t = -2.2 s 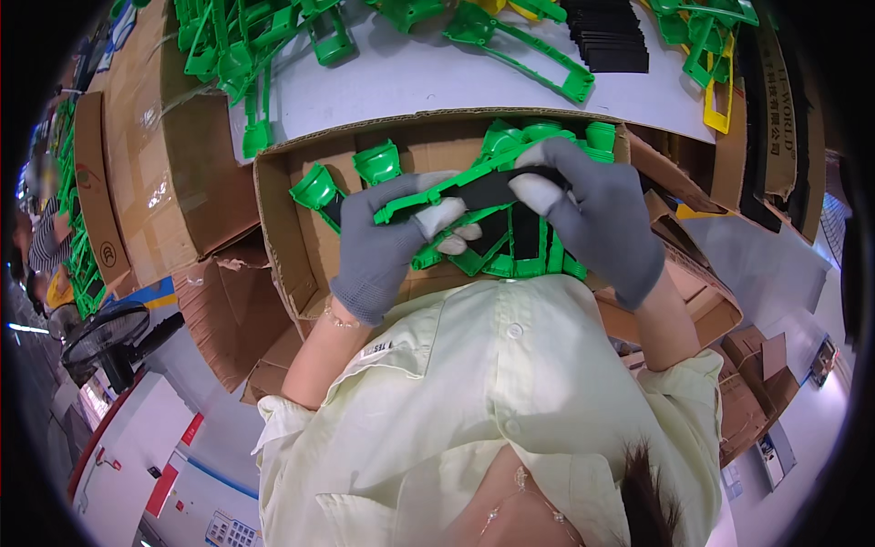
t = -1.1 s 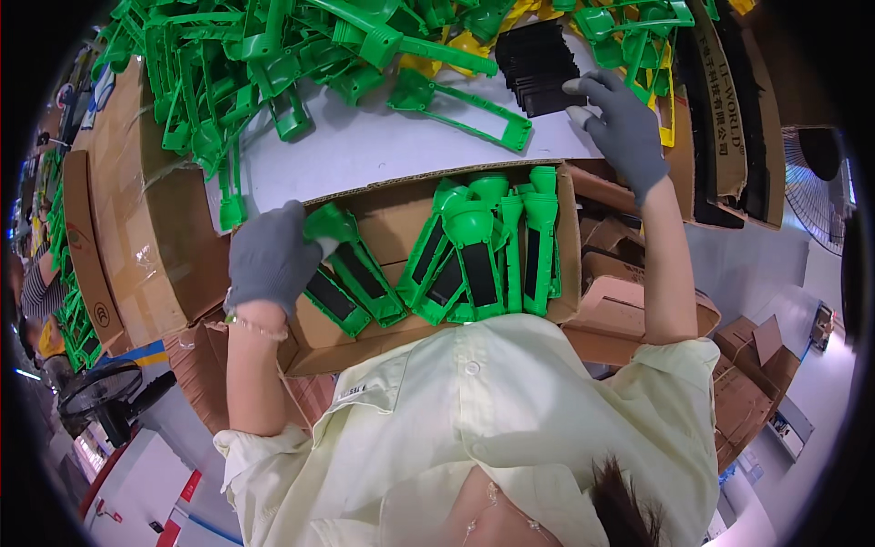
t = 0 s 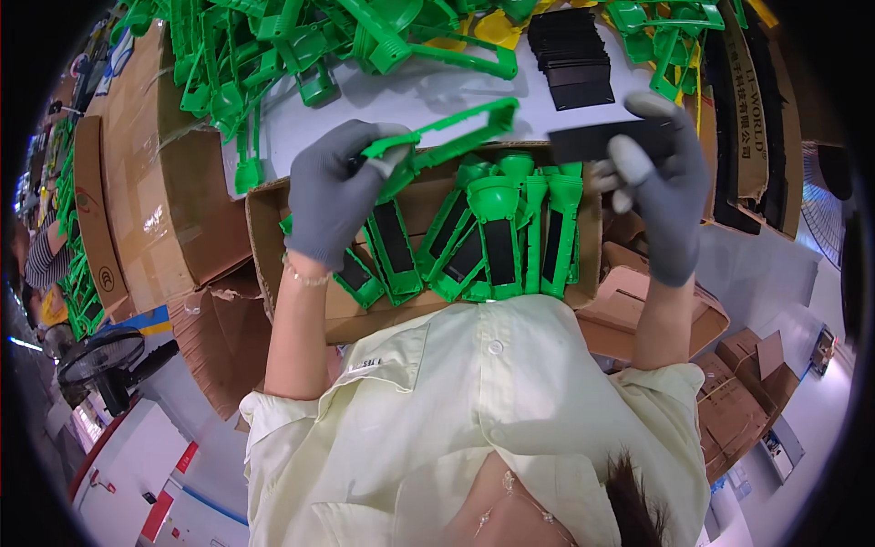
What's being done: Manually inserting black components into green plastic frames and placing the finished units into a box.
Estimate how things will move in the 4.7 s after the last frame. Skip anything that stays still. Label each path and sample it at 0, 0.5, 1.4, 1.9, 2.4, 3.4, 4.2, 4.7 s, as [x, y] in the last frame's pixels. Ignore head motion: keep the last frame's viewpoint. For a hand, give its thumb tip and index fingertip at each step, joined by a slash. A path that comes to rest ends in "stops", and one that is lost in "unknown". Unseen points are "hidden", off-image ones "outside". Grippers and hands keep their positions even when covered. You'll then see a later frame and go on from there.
green plastic frame: [440, 139] [452, 182] [459, 221] [379, 259] [374, 247] stops
black rectangular panel: [608, 142] [485, 186] [475, 220] [390, 258] [370, 243] stops
green plastic frame: hidden hidden hidden hidden hidden outside [461, 187] [459, 201]
black rectangular panel: hidden hidden hidden [584, 96] [584, 96] [573, 114] [498, 188] [485, 199]
left hand: [398, 155]/[398, 135] [409, 207]/[419, 175] [424, 237]/[427, 212] [342, 257]/[340, 240] [268, 59]/[257, 43] [325, 46]/[322, 16] [418, 204]/[432, 173] [433, 215]/[435, 191]
right hand: [614, 137]/[620, 105] [516, 173]/[512, 151] [518, 179]/[546, 119] [478, 273]/[477, 229] [593, 127]/[600, 108] [574, 121]/[566, 96] [532, 178]/[530, 158] [534, 180]/[560, 145]

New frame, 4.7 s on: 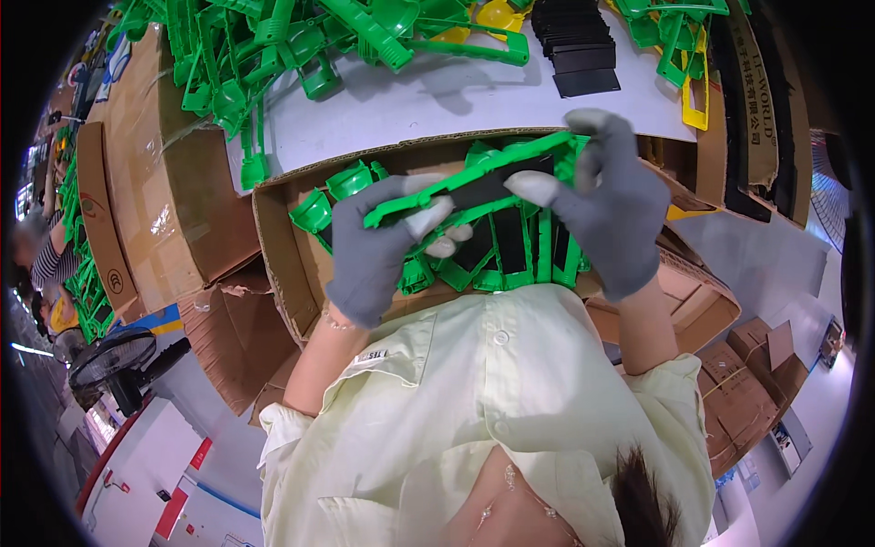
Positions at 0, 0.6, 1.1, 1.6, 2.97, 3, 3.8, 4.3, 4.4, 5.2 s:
green plastic frame: [468, 189] [433, 234] [459, 234] [438, 231] [478, 226] stops
black rectangular panel: [495, 186] [442, 234] [460, 233] hidden [445, 226] stops
green plastic frame: hidden hidden hidden hidden hidden hidden [483, 129] [445, 172] [454, 184] [486, 183]
black rectangular panel: [588, 85] [588, 85] [588, 85] [588, 85] [588, 85] [588, 85] [588, 85] [580, 88] [576, 91] [513, 185]
green frame with black panel: [510, 235] [510, 235] [514, 245] [499, 233] [516, 207] stops
left hand: [442, 204]/[443, 180] [389, 236]/[392, 219] [444, 175]/[421, 148] [459, 238]/[449, 180] outside outside [415, 169]/[351, 78] [391, 200]/[403, 169] [395, 199]/[405, 169] [441, 200]/[451, 173]
right hand: [544, 166]/[569, 130] [497, 253]/[511, 215] [507, 223]/[540, 161] [496, 214]/[512, 149] [564, 136]/[582, 89] [570, 126]/[587, 80] [558, 100]/[544, 86] [582, 97]/[569, 74] [579, 101]/[565, 77] [533, 178]/[533, 163]

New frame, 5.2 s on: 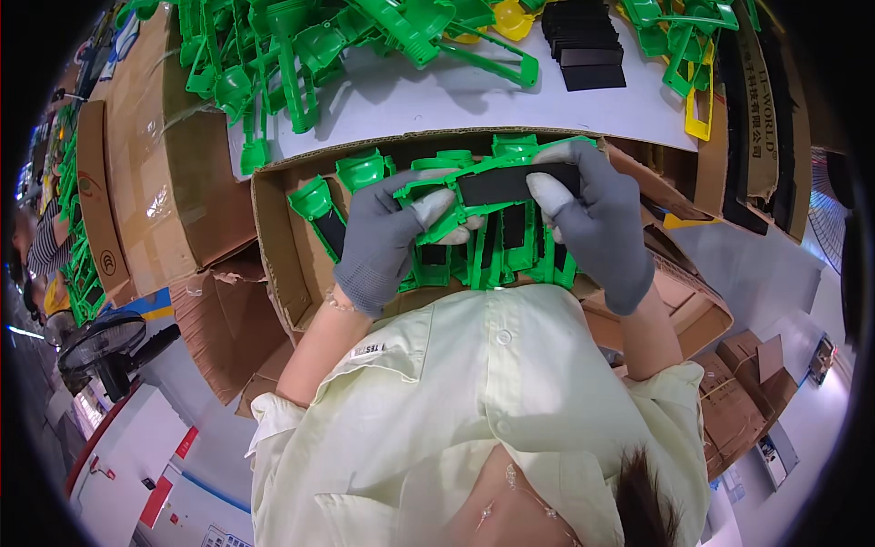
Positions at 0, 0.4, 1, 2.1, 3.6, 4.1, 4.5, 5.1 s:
green plastic frame: [489, 181] [474, 219] [372, 245] [389, 213] stops
black rectangular panel: [517, 185] [494, 221] [384, 246] [398, 224] stops
green plastic frame: hidden hidden hidden [172, 84] [469, 169] [479, 182] [473, 234] [316, 258]
black rectangular panel: [595, 78] [595, 78] [595, 78] [600, 93] [516, 178] [504, 182] [483, 238] [306, 265]
left hand: [445, 195]/[455, 169] [453, 234]/[459, 205] [371, 226]/[370, 207] [164, 145]/[141, 138] [422, 192]/[426, 155] [445, 200]/[447, 167] [447, 242]/[452, 209] [306, 236]/[302, 201]
right hand: [538, 179]/[539, 164] [550, 187]/[577, 154] [504, 261]/[508, 206] [612, 106]/[618, 88] [556, 160]/[545, 150] [524, 173]/[532, 156] [530, 217]/[541, 191] [503, 242]/[505, 185]

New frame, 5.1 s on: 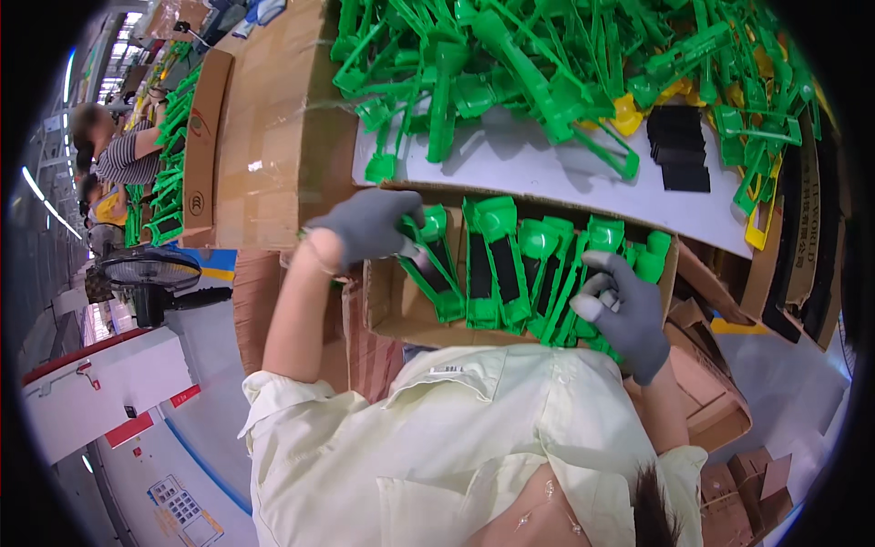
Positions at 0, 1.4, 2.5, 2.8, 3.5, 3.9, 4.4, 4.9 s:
green plastic frame: [429, 273] [452, 235] stops
black rectangular panel: [431, 275] [469, 265] stops
green plastic frame: hidden hidden [582, 253] [587, 255] [550, 305] [552, 277] stops
black rectangular panel: [686, 179] [686, 182] [602, 258] [605, 264] [556, 309] [560, 281] stops
green plastic frame: hidden hidden [444, 130] [444, 130] [444, 130] [427, 124] [412, 118] [533, 220]
black rectangular panel: hidden hidden [690, 185] [690, 185] [690, 185] [690, 185] [689, 183] [665, 229]
left hand: [416, 252]/[420, 222] [402, 83]/[394, 64] [531, 248]/[544, 227] [549, 258]/[558, 236] [525, 291]/[530, 273] [489, 172]/[485, 135] [382, 103]/[378, 78] [478, 219]/[487, 194]
right hand: [582, 307]/[592, 260] [683, 197]/[679, 173] [616, 261]/[611, 243] [613, 265]/[618, 251] [571, 335]/[578, 321] [652, 282]/[662, 257] [702, 195]/[700, 169] [675, 242]/[673, 227]

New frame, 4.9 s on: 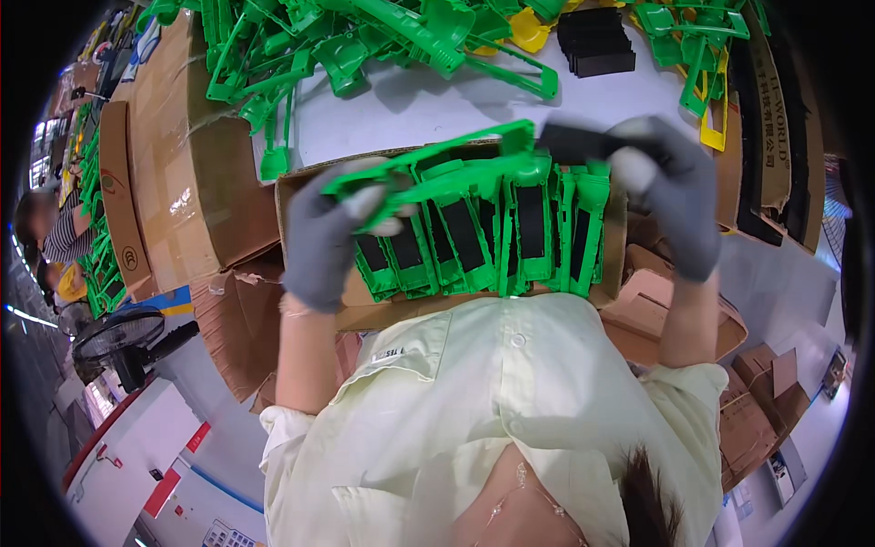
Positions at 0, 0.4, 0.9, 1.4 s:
green plastic frame: [431, 171] [493, 194] [489, 210] [484, 251]
black rectangular panel: [588, 144] [520, 199] [512, 214] [500, 254]
left hand: [372, 187]/[381, 155] [446, 202]/[461, 176] [452, 223]/[452, 194] [451, 252]/[455, 235]
right hand: [613, 156]/[607, 139] [539, 197]/[550, 185] [545, 208]/[594, 184] [524, 256]/[533, 235]

